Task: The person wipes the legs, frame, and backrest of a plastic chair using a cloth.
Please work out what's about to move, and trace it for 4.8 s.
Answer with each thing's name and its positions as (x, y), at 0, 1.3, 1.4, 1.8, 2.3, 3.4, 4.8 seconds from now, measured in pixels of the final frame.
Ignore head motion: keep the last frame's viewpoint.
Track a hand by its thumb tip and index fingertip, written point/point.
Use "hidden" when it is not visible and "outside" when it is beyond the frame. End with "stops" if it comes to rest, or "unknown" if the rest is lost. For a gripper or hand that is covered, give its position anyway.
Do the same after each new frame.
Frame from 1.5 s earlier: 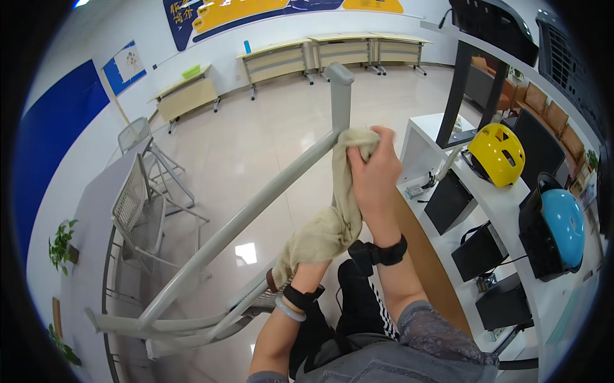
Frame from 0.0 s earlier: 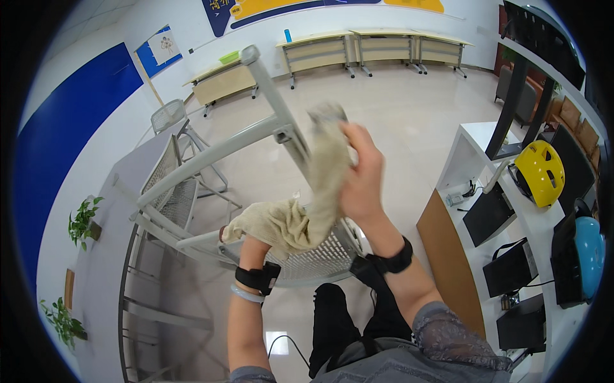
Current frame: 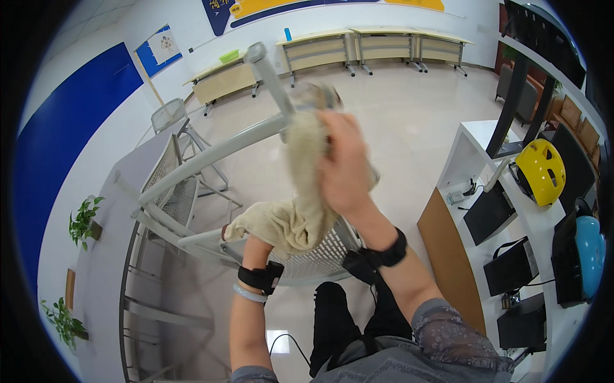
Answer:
gray folding chair: (269, 215) (274, 223) (273, 223) (275, 225) (276, 231) (255, 225) (263, 229)
beige cloth with striped ends: (305, 211) (319, 224) (320, 225) (321, 228) (325, 234) (298, 240) (315, 242)
left hand: (294, 222)/(292, 208) (314, 225)/(310, 211) (315, 225)/(311, 211) (318, 228)/(314, 208) (317, 233)/(313, 215) (290, 243)/(287, 228) (305, 242)/(301, 227)
right hand: (312, 140)/(320, 127) (355, 199)/(357, 184) (354, 184)/(355, 167) (357, 194)/(362, 179) (360, 189)/(366, 176) (322, 200)/(329, 183) (361, 201)/(359, 192)

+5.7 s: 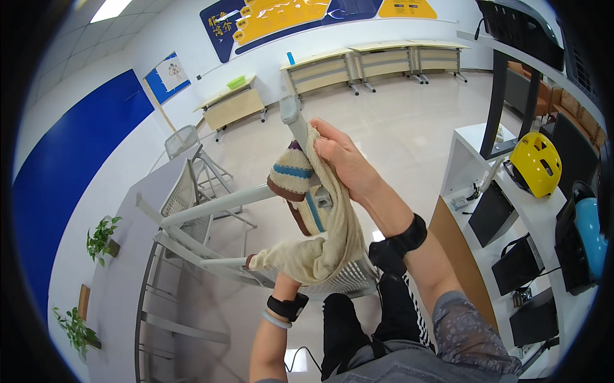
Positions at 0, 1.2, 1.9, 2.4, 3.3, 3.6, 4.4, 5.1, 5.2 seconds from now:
gray folding chair: (273, 247) (277, 254) (283, 251) (286, 244) (286, 247) (282, 247) (279, 246) (284, 234) (279, 235)
beige cloth with striped ends: (331, 235) (312, 265) (321, 251) (326, 245) (329, 253) (326, 253) (311, 261) (325, 248) (321, 250)
left hand: (329, 258)/(328, 248) (308, 266)/(303, 253) (315, 251)/(310, 235) (323, 246)/(318, 227) (324, 249)/(321, 234) (319, 251)/(315, 236) (301, 257)/(297, 237) (309, 252)/(304, 230) (303, 256)/(298, 235)
right hand: (312, 140)/(297, 137) (358, 236)/(353, 210) (358, 239)/(371, 194) (364, 230)/(368, 212) (359, 209)/(353, 195) (348, 210)/(346, 191) (353, 246)/(361, 233) (358, 223)/(365, 205) (357, 228)/(364, 211)

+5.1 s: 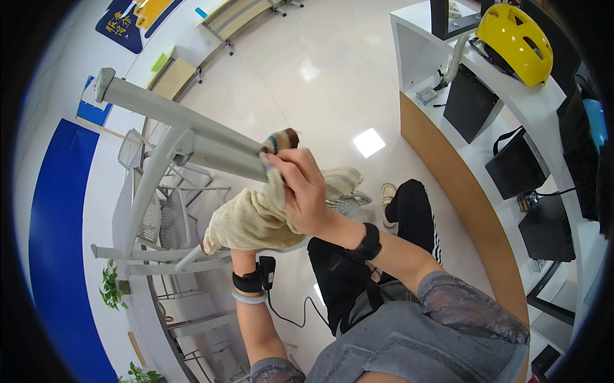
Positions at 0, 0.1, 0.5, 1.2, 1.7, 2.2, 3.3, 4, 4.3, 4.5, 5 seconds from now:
gray folding chair: (225, 211) (223, 212) (211, 233) (217, 235) (225, 243) (221, 241) (224, 238) (242, 228) (251, 223) (252, 215) (241, 230)
beige cloth with striped ends: (264, 215) (262, 218) (260, 255) (273, 239) (244, 220) (234, 222) (233, 209) (287, 195) (311, 215) (297, 219) (278, 222)
left hand: (260, 217)/(243, 197) (258, 222)/(241, 203) (240, 251)/(225, 236) (261, 237)/(249, 223) (269, 238)/(261, 225) (258, 234)/(252, 224) (268, 226)/(258, 210) (286, 213)/(275, 198) (295, 210)/(285, 196) (295, 206)/(285, 193) (283, 206)/(275, 198)
right hand: (279, 180)/(273, 157) (280, 187)/(277, 164) (287, 245)/(296, 223) (255, 171)/(231, 138) (126, 162)/(119, 164) (128, 207)/(109, 180) (94, 148)/(102, 166) (195, 99)/(184, 104) (282, 126)/(264, 117) (385, 80)/(327, 38) (261, 191)/(238, 145)

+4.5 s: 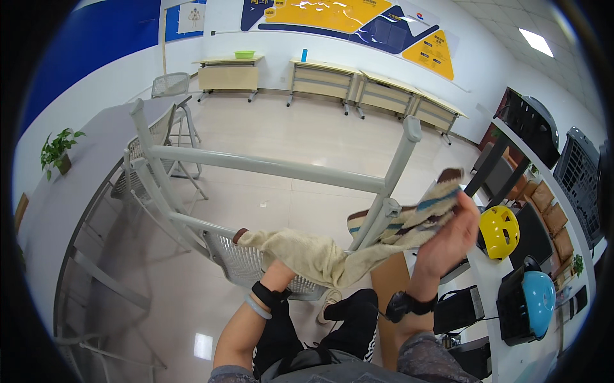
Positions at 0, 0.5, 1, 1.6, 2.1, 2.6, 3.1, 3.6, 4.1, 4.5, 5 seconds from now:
gray folding chair: (273, 236) (265, 239) (266, 247) (277, 232) (278, 246) (282, 243) (287, 237) (276, 238) (249, 231) (266, 238) (254, 232)
beige cloth with striped ends: (345, 257) (302, 254) (299, 259) (341, 204) (339, 201) (344, 201) (341, 203) (300, 200) (321, 185) (231, 199) (279, 194)
left hand: (313, 253)/(314, 239) (317, 245)/(314, 237) (311, 255)/(312, 237) (357, 198)/(364, 167) (350, 208)/(358, 176) (369, 198)/(371, 184) (353, 201)/(356, 176) (301, 185)/(306, 159) (336, 193)/(339, 174) (223, 157)/(220, 143) (305, 198)/(306, 176)
right hand: (466, 215)/(458, 194) (359, 224)/(388, 195) (350, 216)/(350, 189) (358, 219)/(363, 198) (359, 223)/(359, 193) (363, 223)/(364, 195) (365, 220)/(367, 198) (360, 220)/(362, 194) (345, 214)/(347, 189) (378, 223)/(380, 196) (365, 214)/(366, 189)

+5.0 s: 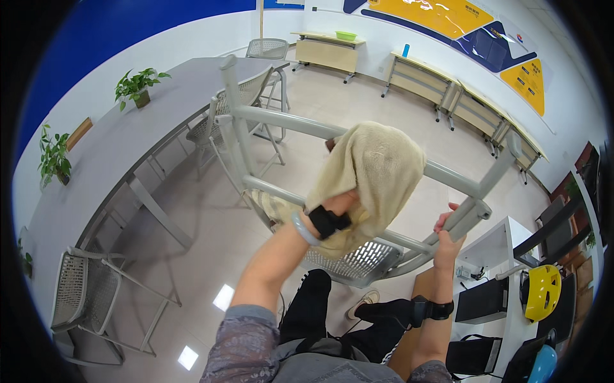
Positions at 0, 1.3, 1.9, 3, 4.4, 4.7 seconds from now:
gray folding chair: (331, 211) (338, 232) (358, 221) (357, 213) (373, 195) (357, 188)
beige cloth with striped ends: (369, 182) (395, 258) (289, 203) (437, 235) (347, 294) (394, 256)
left hand: (393, 194)/(401, 173) (415, 266)/(415, 255) (309, 198)/(309, 183) (434, 250)/(437, 231) (355, 296)/(365, 280) (400, 270)/(404, 257)
right hand: (442, 230)/(450, 205) (446, 237)/(454, 212) (456, 232)/(462, 210) (440, 212)/(444, 202) (440, 196)/(447, 187) (441, 185)/(444, 182)

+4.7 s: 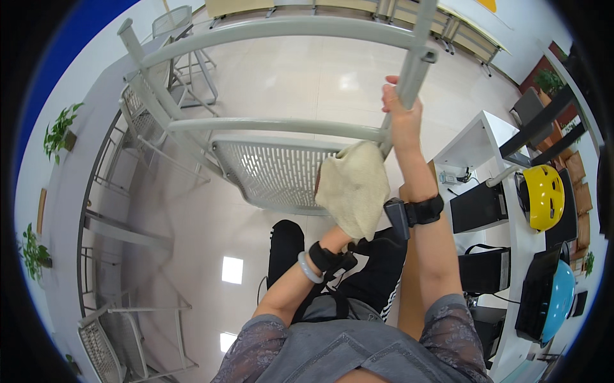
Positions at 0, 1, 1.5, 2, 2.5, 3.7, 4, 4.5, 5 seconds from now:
gray folding chair: (273, 125) (288, 138) (286, 127) (294, 117) (294, 118) (298, 120) (278, 119) (274, 145) (280, 204)
beige cloth with striped ends: (355, 187) (377, 187) (332, 224) (307, 244) (324, 252) (242, 130) (232, 124) (298, 226) (238, 224)
left hand: (368, 201)/(367, 185) (387, 194)/(391, 178) (348, 247)/(341, 238) (322, 245)/(318, 242) (310, 231)/(317, 232) (233, 112)/(224, 94) (287, 119)/(274, 107) (270, 196)/(273, 186) (194, 208)/(204, 193)
right hand: (382, 86)/(386, 82) (395, 94)/(394, 89) (398, 88)/(396, 83) (391, 80)/(391, 78) (402, 91)/(402, 86) (413, 106)/(413, 96) (377, 91)/(385, 86) (401, 118)/(402, 109) (397, 170)/(396, 152)

